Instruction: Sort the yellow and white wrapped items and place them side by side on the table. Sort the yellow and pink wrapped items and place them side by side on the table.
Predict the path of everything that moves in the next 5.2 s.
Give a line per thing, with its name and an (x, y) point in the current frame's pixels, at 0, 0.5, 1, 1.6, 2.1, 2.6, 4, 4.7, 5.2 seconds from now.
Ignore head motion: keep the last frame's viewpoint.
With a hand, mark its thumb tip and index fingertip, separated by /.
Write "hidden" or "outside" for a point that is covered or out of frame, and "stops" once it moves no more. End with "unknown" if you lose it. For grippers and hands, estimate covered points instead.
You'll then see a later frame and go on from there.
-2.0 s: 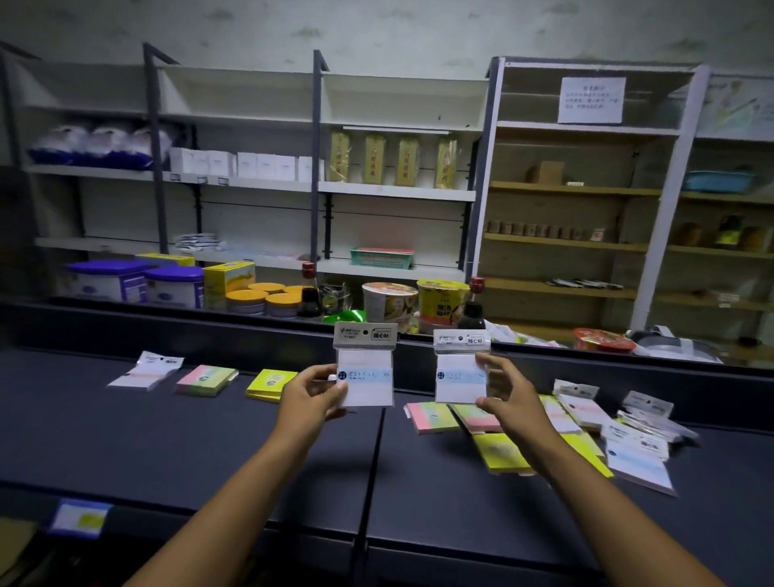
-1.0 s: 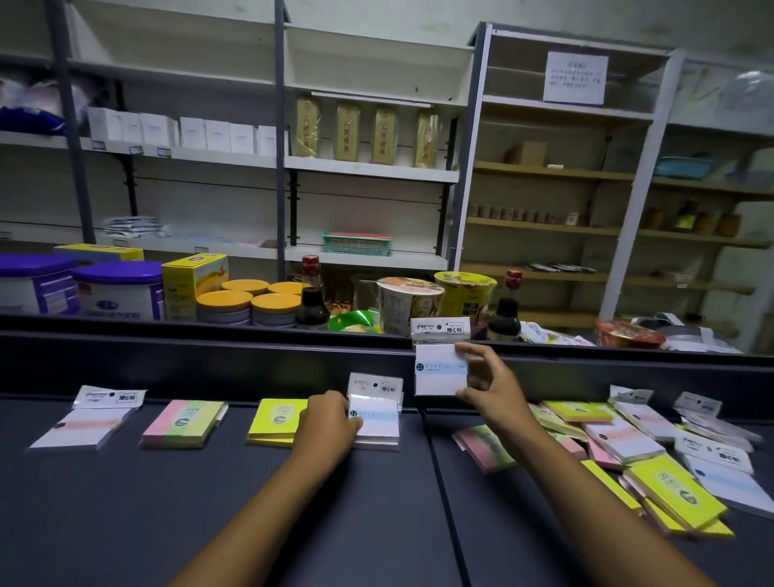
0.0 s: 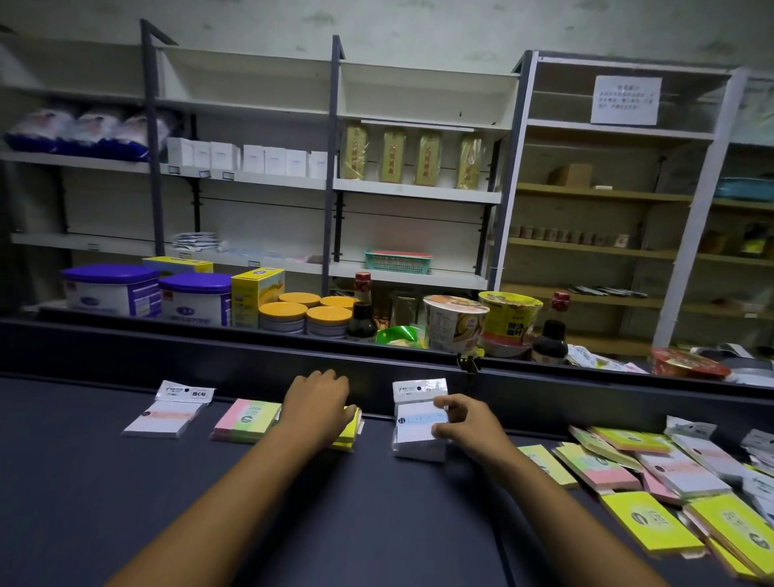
yellow sticky note pack: (631, 439) (631, 439) (631, 439) (631, 439) (631, 439) (643, 441) (675, 412) (695, 408) (627, 426)
white sticky note pack with pink stripe: (708, 453) (708, 453) (708, 453) (708, 453) (708, 453) (708, 453) (715, 451) (760, 430) (713, 421)
left hand: (357, 397)/(345, 384) (379, 402)/(372, 388) (504, 438)/(492, 421) (687, 500)/(656, 472) (642, 446)/(623, 432) (651, 433)/(612, 420) (671, 415)/(662, 393) (692, 413)/(667, 379) (609, 450)/(599, 393)
right hand: (433, 433)/(432, 402) (439, 429)/(441, 412) (596, 481)/(597, 458) outside (736, 478)/(733, 457) (731, 438)/(728, 425) (723, 465)/(721, 436) outside (740, 464)/(742, 416)

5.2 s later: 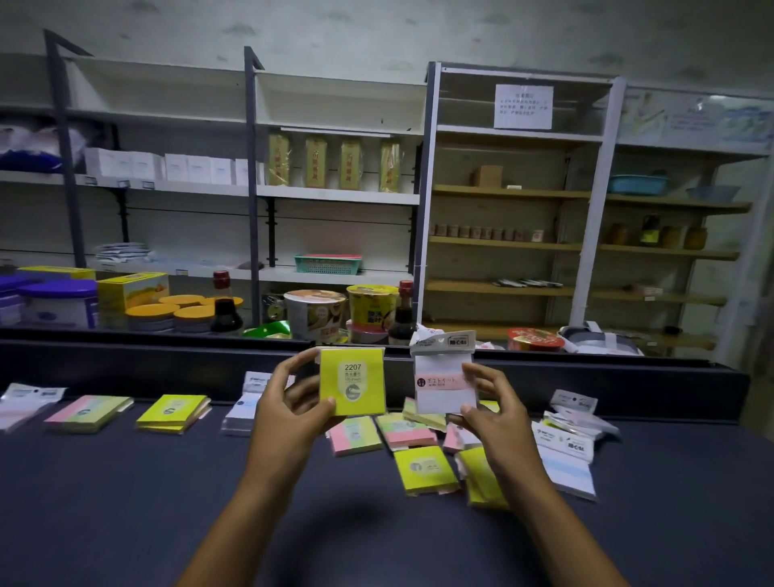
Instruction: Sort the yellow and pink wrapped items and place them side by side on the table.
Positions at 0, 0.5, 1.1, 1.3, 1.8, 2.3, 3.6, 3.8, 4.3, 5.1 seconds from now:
yellow sticky note pack: (352, 381) (265, 389) (85, 439) (64, 422) (140, 383) (178, 400) (186, 401) stops
white sticky note pack with pink stripe: (444, 375) (382, 385) (245, 408) (196, 388) (190, 342) (213, 343) outside outside outside outside
left hand: (333, 402)/(323, 355) (237, 411)/(224, 355) (41, 472)/(32, 406) (19, 448)/(13, 389) (112, 391)/(119, 366) (153, 397)/(164, 381) outside outside outside (18, 404)/(33, 388)
right hand: (465, 409)/(461, 369) (403, 422)/(405, 377) (266, 453)/(270, 392) (213, 429)/(220, 375) (200, 373)/(205, 332) (223, 370)/(228, 335) outside/(13, 366) outside outside/(9, 409) (98, 440)/(138, 406)

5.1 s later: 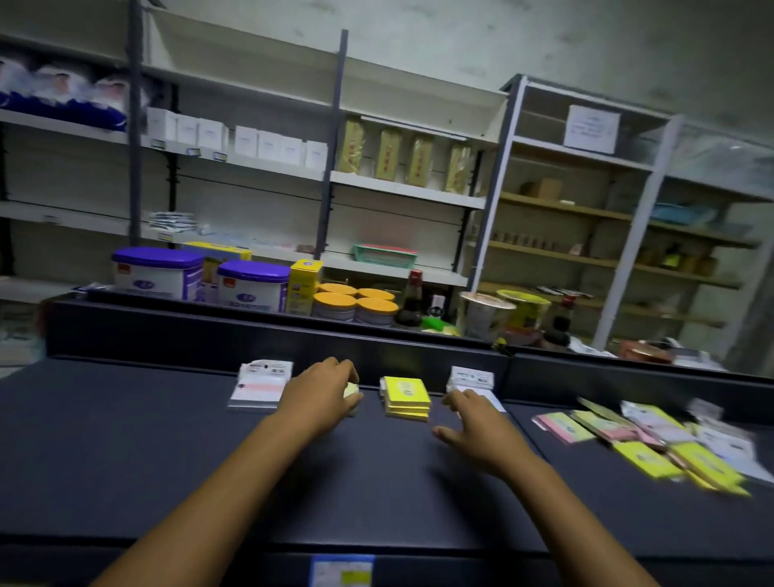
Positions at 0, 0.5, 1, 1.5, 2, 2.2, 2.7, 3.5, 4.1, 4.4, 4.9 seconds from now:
white sticky note pack with pink stripe: (654, 421) (654, 421) (654, 421) (654, 421) (654, 421) (660, 426) (668, 422) (660, 382) (666, 387) (673, 385) (661, 390)
yellow sticky note pack: (673, 419) (673, 419) (673, 419) (673, 419) (673, 419) (673, 419) (673, 419) (663, 417) (672, 414) (698, 400) (717, 402)
left hand: (364, 389)/(358, 374) (602, 474)/(580, 452) (693, 476)/(663, 453) (674, 425)/(657, 415) (668, 427)/(638, 409) (670, 432)/(639, 422) (675, 429)/(654, 408) (648, 385)/(645, 365) (650, 391)/(646, 369) (656, 394)/(649, 361) (638, 409)/(628, 367)
right hand: (431, 424)/(441, 396) (697, 524)/(700, 490) outside (757, 458)/(757, 444) (730, 429)/(725, 420) (718, 423)/(710, 414) (693, 413)/(687, 403) (670, 428)/(656, 402) (681, 430)/(666, 396) (699, 421)/(696, 384) (722, 420)/(735, 392)

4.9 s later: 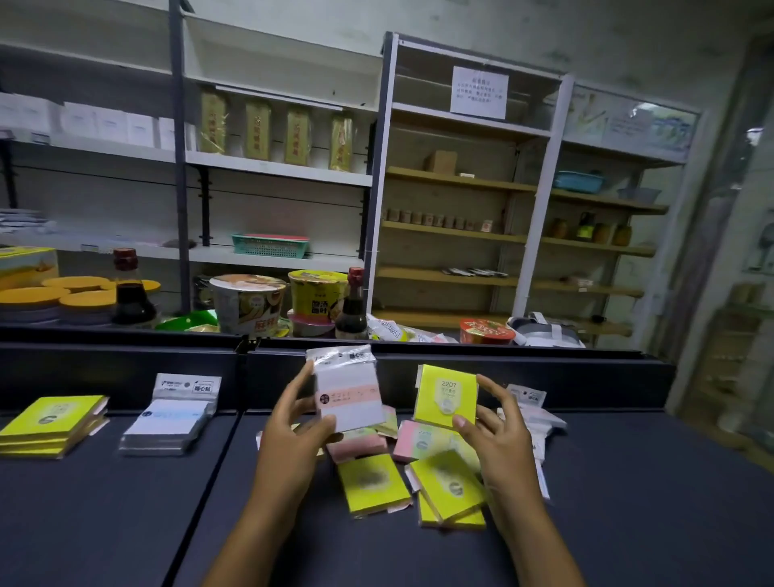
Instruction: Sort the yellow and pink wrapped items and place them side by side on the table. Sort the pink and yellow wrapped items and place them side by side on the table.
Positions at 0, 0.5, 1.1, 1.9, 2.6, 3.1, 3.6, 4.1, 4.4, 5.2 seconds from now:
white sticky note pack with pink stripe: (347, 390) (193, 423) outside outside outside outside outside outside outside hidden
yellow sticky note pack: (446, 397) (348, 432) (116, 479) outside outside outside (43, 402) (64, 407) stops
left hand: (331, 419)/(316, 360) (150, 454)/(147, 411) outside outside outside outside outside outside outside/(4, 405) (255, 500)/(259, 463)
right hand: (453, 422)/(472, 381) (357, 464)/(380, 405) (125, 519)/(132, 456) outside outside outside (31, 409)/(54, 380) (42, 412)/(65, 390) (107, 442)/(137, 411) (392, 531)/(424, 480)

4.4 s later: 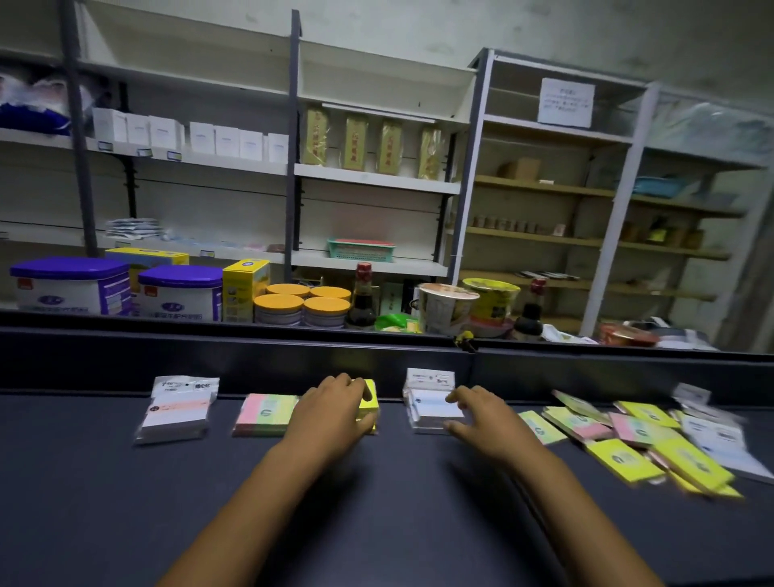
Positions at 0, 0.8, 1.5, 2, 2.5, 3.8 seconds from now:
pink, green and yellow sticky note pack: (580, 405) (580, 405) (580, 405) (582, 409) (607, 383) (599, 356)
pink, green and yellow sticky note pack: (641, 430) (641, 430) (641, 430) (641, 430) (641, 430) (646, 410)
left hand: (378, 406)/(370, 389) (626, 462)/(601, 437) (604, 408)/(588, 395) (586, 394)/(567, 385) (600, 376)/(602, 359) (606, 368)/(586, 358)
right hand: (445, 419)/(447, 397) (734, 489)/(732, 454) (681, 424)/(681, 405) (662, 400)/(658, 383) (668, 395)/(661, 377) (656, 414)/(661, 393)

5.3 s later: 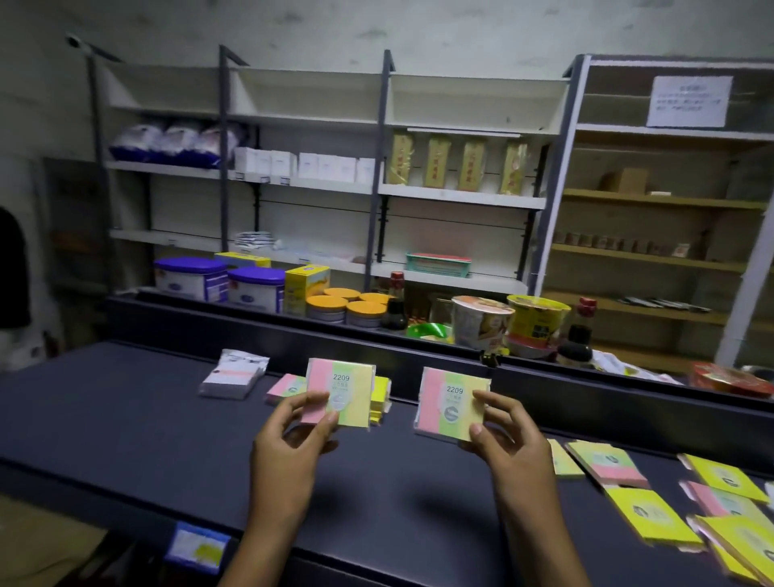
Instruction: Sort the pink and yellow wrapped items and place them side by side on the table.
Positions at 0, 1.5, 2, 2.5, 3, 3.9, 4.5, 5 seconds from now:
pink, green and yellow sticky note pack: (339, 392) (288, 375) (283, 376) hidden hidden hidden hidden hidden
pink, green and yellow sticky note pack: (452, 404) (337, 329) (334, 346) (311, 373) (309, 384) (295, 378) stops
left hand: (333, 415)/(328, 398) (288, 379)/(287, 371) (274, 345)/(270, 340) (261, 347)/(259, 343) (263, 350)/(262, 345) (346, 374)/(347, 363) (553, 484)/(544, 459) (604, 476)/(592, 454)
right hand: (471, 426)/(471, 399) (336, 332)/(333, 313) (329, 348)/(329, 330) (299, 368)/(305, 354) (296, 375)/(303, 368) (412, 404)/(423, 385) (682, 556)/(690, 519) (714, 530)/(718, 497)

